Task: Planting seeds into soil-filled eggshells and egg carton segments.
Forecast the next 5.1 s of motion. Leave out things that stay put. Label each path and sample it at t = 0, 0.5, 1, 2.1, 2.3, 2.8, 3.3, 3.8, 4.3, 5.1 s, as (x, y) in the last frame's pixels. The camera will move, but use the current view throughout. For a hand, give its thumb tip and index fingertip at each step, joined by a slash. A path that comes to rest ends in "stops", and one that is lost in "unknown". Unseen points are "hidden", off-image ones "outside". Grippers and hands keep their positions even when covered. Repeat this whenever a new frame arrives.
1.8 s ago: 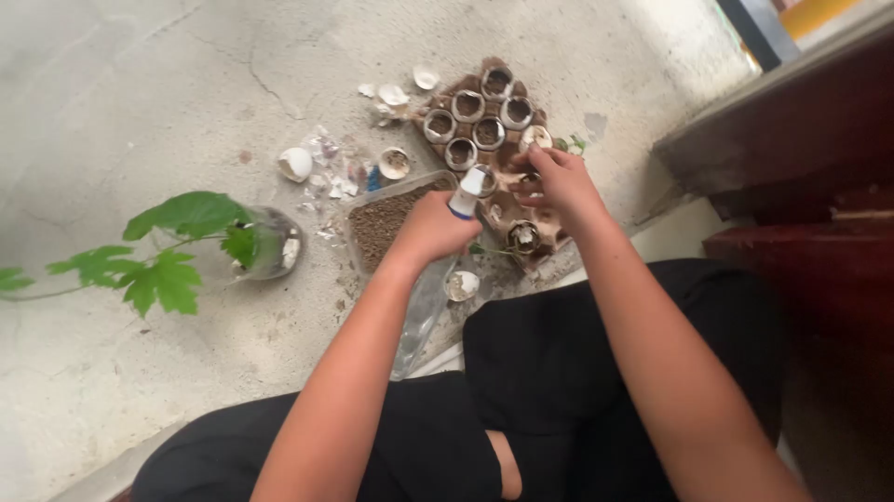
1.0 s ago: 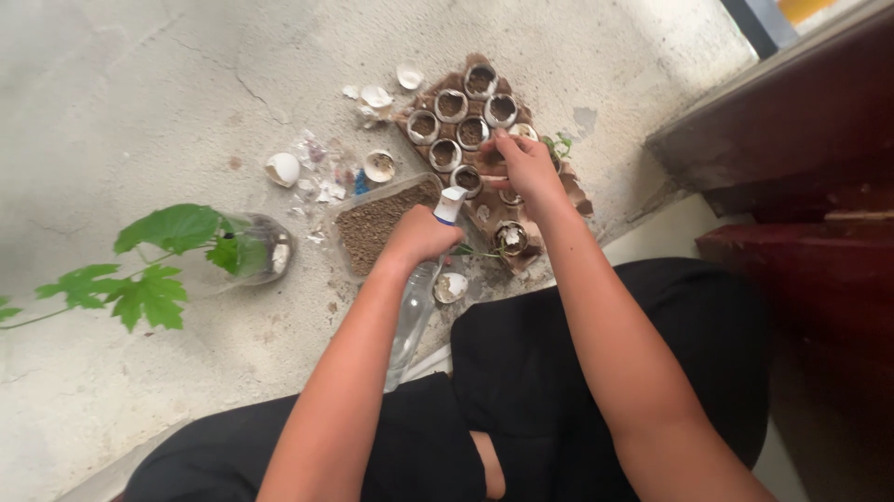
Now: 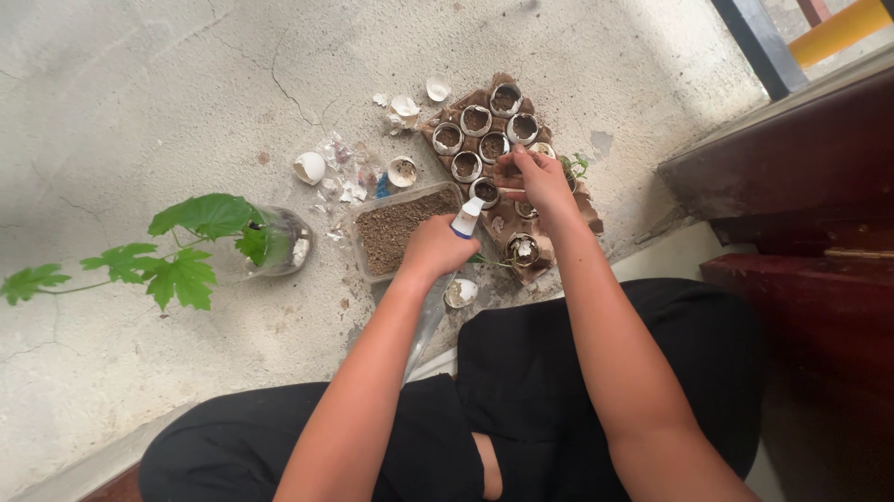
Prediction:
left hand: (472, 243)/(467, 241) (473, 242)/(464, 237) (474, 243)/(463, 240) (465, 236)/(455, 242) (464, 235)/(456, 244) (466, 231)/(451, 231) (467, 225)/(453, 225) (463, 235)/(448, 235) (463, 230)/(448, 232) (463, 241)/(456, 246)

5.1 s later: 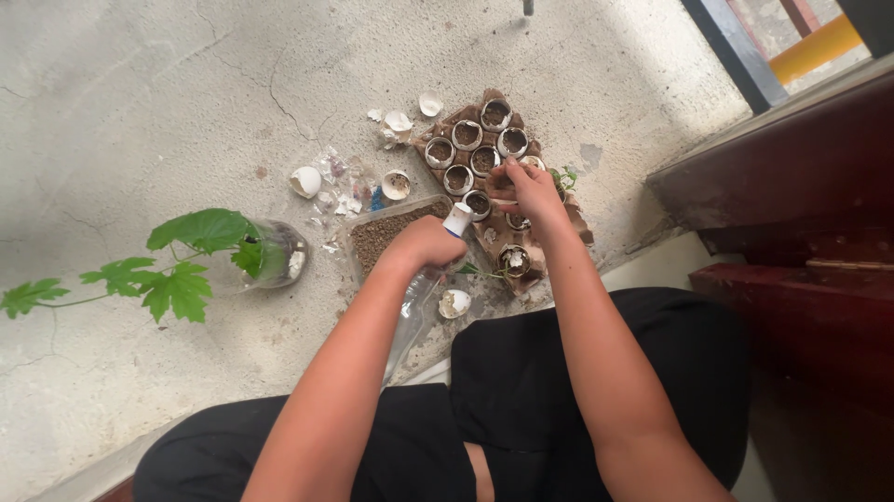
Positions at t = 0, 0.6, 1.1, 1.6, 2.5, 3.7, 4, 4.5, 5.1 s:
clear spray bottle with white and blue trigger: (425, 290) (427, 292) (333, 317) (248, 335) stops
clear plastic tub of soil: (395, 238) (395, 238) (395, 238) (395, 238) (416, 246) (416, 276) stops
left hand: (457, 251)/(451, 256) (461, 250)/(451, 248) (350, 284)/(336, 259) (275, 317)/(240, 292) (398, 262)/(394, 246) (386, 264)/(374, 249) (383, 259)/(376, 246) (385, 258)/(377, 244) (389, 255)/(368, 237)
right hand: (508, 160)/(495, 173) (508, 158)/(494, 172) (440, 234)/(436, 224) (417, 264)/(417, 269) (434, 287)/(439, 277) (397, 203)/(393, 191) (386, 168)/(401, 160) (391, 176)/(400, 170) (381, 183)/(380, 174)

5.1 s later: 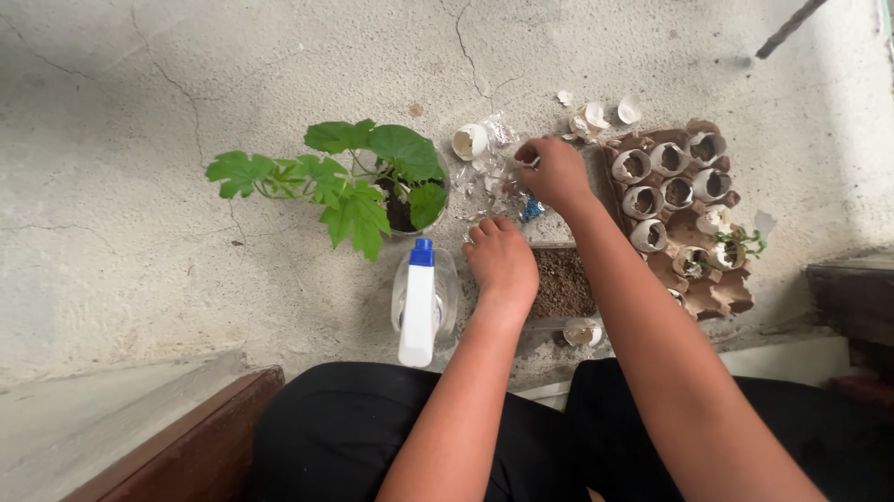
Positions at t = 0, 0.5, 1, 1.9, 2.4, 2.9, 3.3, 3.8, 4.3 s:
small clear plastic seed bag: (515, 176) (500, 146) (518, 126) (553, 171) (637, 212) (634, 211) (632, 208) (626, 203) (641, 218)
left hand: (513, 248)/(494, 222) (516, 249)/(503, 216) (513, 245)/(504, 221) (529, 190)/(517, 175) (611, 207)/(615, 201) (606, 207)/(612, 199) (600, 209)/(603, 193) (606, 205)/(608, 195) (635, 217)/(626, 218)
right hand: (521, 170)/(522, 160) (498, 150)/(479, 105) (522, 135)/(526, 111) (572, 170)/(575, 166) (666, 222)/(664, 219) (665, 211)/(658, 213) (654, 224)/(672, 217) (668, 217)/(683, 198) (648, 232)/(671, 211)

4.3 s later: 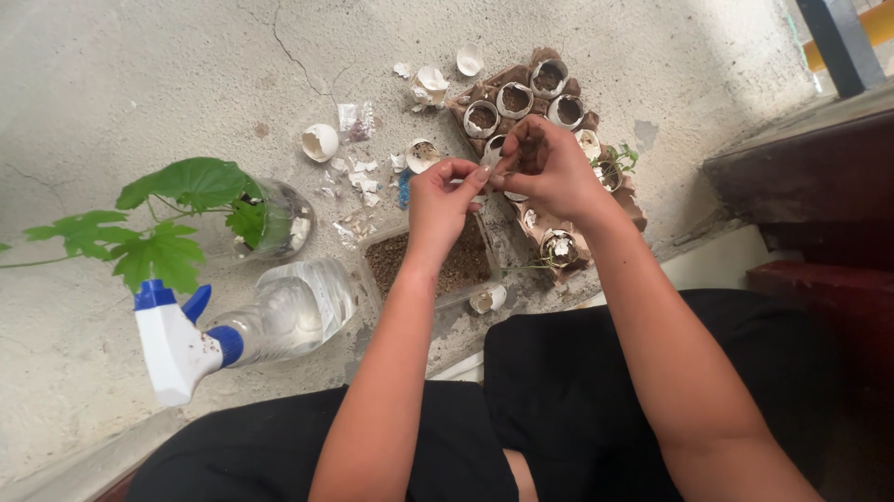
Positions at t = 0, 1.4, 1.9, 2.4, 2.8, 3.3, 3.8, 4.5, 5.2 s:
small clear plastic seed bag: (490, 169) (493, 181) (484, 183) (481, 191) (486, 190) (493, 171) (488, 168) (462, 156) (464, 160)
left hand: (486, 169)/(484, 172) (501, 177)/(486, 188) (478, 181)/(471, 185) (476, 200)/(464, 188) (454, 167)/(448, 164) (473, 179)/(463, 169) (474, 173)/(465, 167) (447, 167)/(442, 164) (447, 170)/(441, 167)
right hand: (498, 181)/(512, 153) (496, 185)/(502, 181) (488, 190)/(503, 185) (494, 197)/(505, 186) (513, 180)/(521, 169) (510, 173)/(516, 161) (513, 153)/(505, 154) (533, 164)/(518, 161) (533, 168)/(529, 162)

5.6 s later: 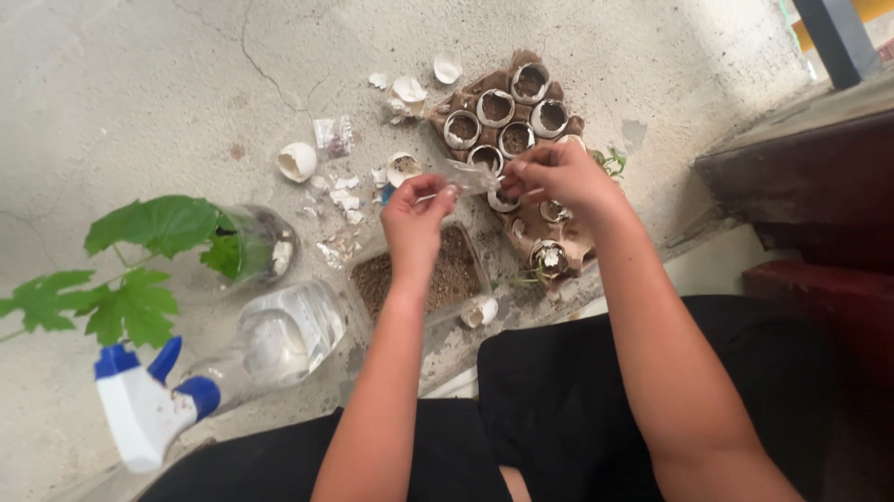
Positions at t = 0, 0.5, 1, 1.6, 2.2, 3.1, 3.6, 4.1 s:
small clear plastic seed bag: (472, 177) (479, 178) (483, 180) (476, 172) (412, 196) hidden hidden hidden
soil-filled eggshell: (503, 197) (503, 197) (503, 197) (503, 197) (503, 197) (498, 195) (458, 242) (419, 264)
left hand: (447, 188)/(442, 179) (460, 187)/(449, 176) (473, 189)/(467, 177) (466, 186)/(457, 175) (415, 206)/(403, 193) (464, 213)/(458, 191) (487, 266)/(470, 209) (446, 280)/(422, 238)
right hand: (515, 162)/(510, 166) (506, 175)/(498, 172) (494, 186)/(486, 176) (500, 183)/(492, 172) (511, 182)/(508, 171) (502, 186)/(503, 176) (512, 220)/(501, 205) (475, 332)/(434, 271)

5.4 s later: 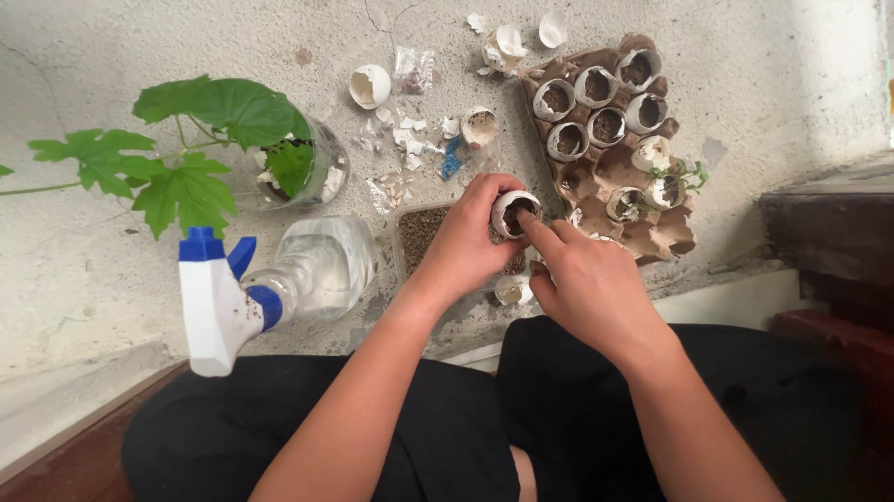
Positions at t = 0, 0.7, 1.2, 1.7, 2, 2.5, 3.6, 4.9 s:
soil-filled eggshell: (515, 213) (523, 222) (526, 223) (526, 224) (528, 226) (530, 227) (531, 227) (531, 251)
left hand: (527, 237)/(518, 191) (525, 256)/(537, 200) (524, 255)/(539, 200) (525, 259)/(541, 201) (526, 259)/(544, 201) (525, 261)/(545, 202) (529, 259)/(544, 202) (524, 279)/(552, 227)
right hand: (542, 276)/(523, 215) (554, 274)/(537, 218) (553, 274)/(531, 225) (557, 270)/(531, 223) (555, 276)/(524, 241) (563, 274)/(526, 238) (558, 271)/(528, 233) (561, 276)/(526, 256)

